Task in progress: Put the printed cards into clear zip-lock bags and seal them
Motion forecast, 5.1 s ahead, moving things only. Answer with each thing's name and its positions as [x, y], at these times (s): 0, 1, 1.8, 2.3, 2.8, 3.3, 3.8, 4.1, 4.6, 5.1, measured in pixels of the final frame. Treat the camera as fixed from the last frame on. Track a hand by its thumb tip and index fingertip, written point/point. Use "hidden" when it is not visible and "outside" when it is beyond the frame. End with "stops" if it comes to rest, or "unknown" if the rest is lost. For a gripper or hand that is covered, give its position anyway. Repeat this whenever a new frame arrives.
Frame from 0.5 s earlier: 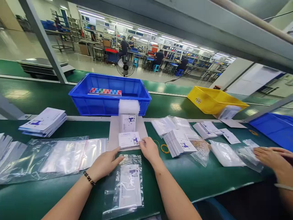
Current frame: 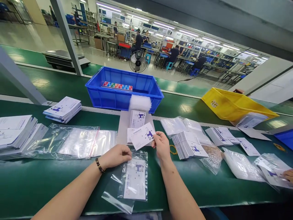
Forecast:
clear zip-lock bag: [123, 182] [132, 177] [133, 179] [133, 179] [133, 179] hidden hidden hidden hidden hidden
white card with purple print: [143, 136] [133, 175] [134, 178] [134, 178] [134, 178] [134, 178] [134, 178] [134, 178] [134, 178] hidden
clear zip-lock bag: [104, 142] [104, 142] [104, 142] [125, 146] [127, 163] [132, 171] [126, 173] [131, 177] [133, 174] [134, 174]
white card with purple print: [136, 136] [136, 136] [136, 136] [136, 136] [136, 136] [136, 136] [136, 136] [138, 135] [143, 133] [134, 177]
left hand: [132, 156]/[131, 160] [133, 150]/[131, 153] [119, 142]/[117, 145] [121, 142]/[118, 148] [132, 143]/[129, 151] [134, 148]/[127, 154] [131, 149]/[127, 153] [131, 148]/[130, 140] [131, 155]/[130, 159] [135, 150]/[134, 151]
right hand: [153, 134]/[154, 135] [138, 154]/[136, 148] [138, 149]/[140, 150] [133, 146]/[131, 146] [131, 150]/[128, 146] [138, 144]/[136, 145] [135, 153]/[139, 158] [145, 139]/[144, 139] [153, 133]/[154, 135] [138, 153]/[140, 157]

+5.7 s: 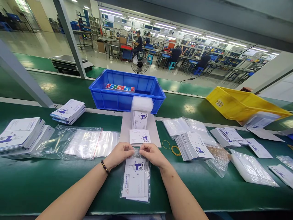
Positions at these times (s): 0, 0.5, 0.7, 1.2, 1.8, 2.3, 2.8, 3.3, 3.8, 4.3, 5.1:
clear zip-lock bag: [107, 143] [107, 143] [107, 143] [107, 143] [107, 143] [107, 143] [107, 143] [110, 144] [131, 168] [136, 174] [135, 177]
left hand: [136, 152]/[133, 154] [134, 152]/[133, 154] [133, 151]/[132, 154] [134, 151]/[132, 155] [133, 151]/[132, 155] [134, 152]/[133, 156] [126, 142]/[124, 148] [117, 140]/[115, 146] [134, 144]/[131, 153] [136, 148]/[131, 155] [133, 151]/[133, 151]
right hand: [139, 152]/[140, 154] [140, 153]/[140, 155] [140, 154]/[139, 154] [139, 153]/[140, 153] [142, 152]/[142, 155] [139, 151]/[139, 155] [140, 152]/[140, 154] [137, 147]/[136, 149] [135, 150]/[131, 144] [138, 148]/[139, 156] [139, 153]/[138, 158]

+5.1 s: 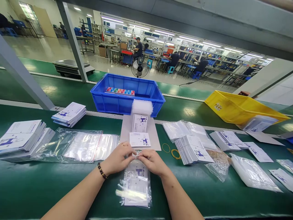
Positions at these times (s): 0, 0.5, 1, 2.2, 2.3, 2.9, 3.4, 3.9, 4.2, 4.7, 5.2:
white card with purple print: [140, 139] [140, 139] [141, 139] [132, 177] [130, 184] [135, 180] [136, 184] stops
clear zip-lock bag: [107, 147] [107, 147] [107, 147] [107, 147] [107, 147] [107, 147] [107, 147] [109, 146] [131, 172] [135, 178] [134, 173]
left hand: [133, 154]/[133, 154] [130, 153]/[132, 144] [131, 150]/[131, 143] [136, 154]/[134, 157] [136, 155]/[136, 154] [136, 155]/[133, 157] [129, 148]/[127, 152] [118, 145]/[117, 150] [134, 148]/[130, 157] [134, 149]/[130, 157] [131, 144]/[126, 153]
right hand: [139, 157]/[138, 161] [150, 143]/[149, 143] [151, 139]/[151, 141] [142, 157]/[141, 159] [140, 160]/[139, 163] [140, 156]/[142, 158] [139, 155]/[139, 154] [137, 150]/[136, 151] [135, 153]/[131, 146] [135, 153]/[136, 159] [134, 154]/[132, 153]

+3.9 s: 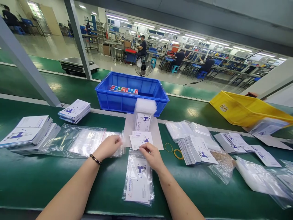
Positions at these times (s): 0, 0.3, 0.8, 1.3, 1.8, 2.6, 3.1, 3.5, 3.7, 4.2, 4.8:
clear zip-lock bag: [113, 143] [134, 170] [139, 175] [137, 171] [128, 175] [138, 176] [129, 183] [131, 178] [136, 176] [136, 174] [139, 179]
white card with purple print: [141, 141] [141, 141] [141, 141] [141, 141] [141, 141] [146, 139] [147, 151] [130, 182] [134, 178] [135, 176] [138, 179]
left hand: [121, 143]/[120, 147] [137, 146]/[133, 155] [137, 147]/[132, 155] [134, 142]/[129, 151] [133, 147]/[130, 152] [134, 147]/[133, 151] [139, 156]/[139, 159] [141, 154]/[141, 156] [140, 152]/[138, 152] [139, 151]/[137, 153] [122, 146]/[120, 150]
right hand: [140, 148]/[138, 149] [138, 151]/[133, 145] [138, 151]/[138, 157] [137, 152]/[135, 151] [140, 155]/[144, 160] [158, 137]/[161, 133] [155, 140]/[154, 138] [141, 162]/[140, 164] [143, 156]/[140, 152] [143, 152]/[144, 155] [144, 150]/[143, 149]

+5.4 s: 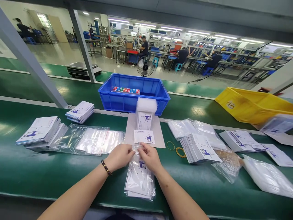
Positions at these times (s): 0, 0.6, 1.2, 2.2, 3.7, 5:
clear zip-lock bag: [139, 170] [139, 170] [139, 170] [140, 170] [141, 170] [141, 176]
white card with purple print: [144, 136] [144, 136] [144, 136] [144, 136] [139, 174] [140, 177]
clear zip-lock bag: [113, 141] [113, 141] [113, 141] [113, 141] [113, 141] [139, 168]
left hand: [134, 148]/[130, 155] [140, 145]/[136, 152] [138, 142]/[135, 150] [136, 139]/[136, 142] [141, 149]/[139, 151] [142, 147]/[137, 153]
right hand: [140, 148]/[137, 143] [141, 149]/[139, 153] [141, 149]/[140, 147] [150, 143]/[149, 140] [145, 150]/[147, 152] [142, 147]/[138, 143]

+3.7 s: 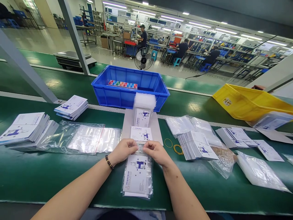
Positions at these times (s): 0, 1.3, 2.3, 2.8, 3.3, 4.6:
clear zip-lock bag: [138, 170] [138, 177] hidden hidden hidden hidden
clear zip-lock bag: [109, 139] [136, 168] [135, 165] [129, 169] [137, 170] [138, 173]
white card with purple print: [141, 133] [141, 133] [141, 133] [141, 133] [140, 135] [137, 176]
left hand: [138, 148]/[136, 150] [139, 145]/[134, 152] [137, 140]/[132, 148] [133, 140]/[132, 143] [133, 138]/[130, 143] [138, 149]/[136, 151]
right hand: [143, 149]/[145, 151] [140, 146]/[135, 142] [139, 146]/[137, 144] [142, 149]/[144, 153] [146, 141]/[145, 135] [143, 151]/[140, 147]

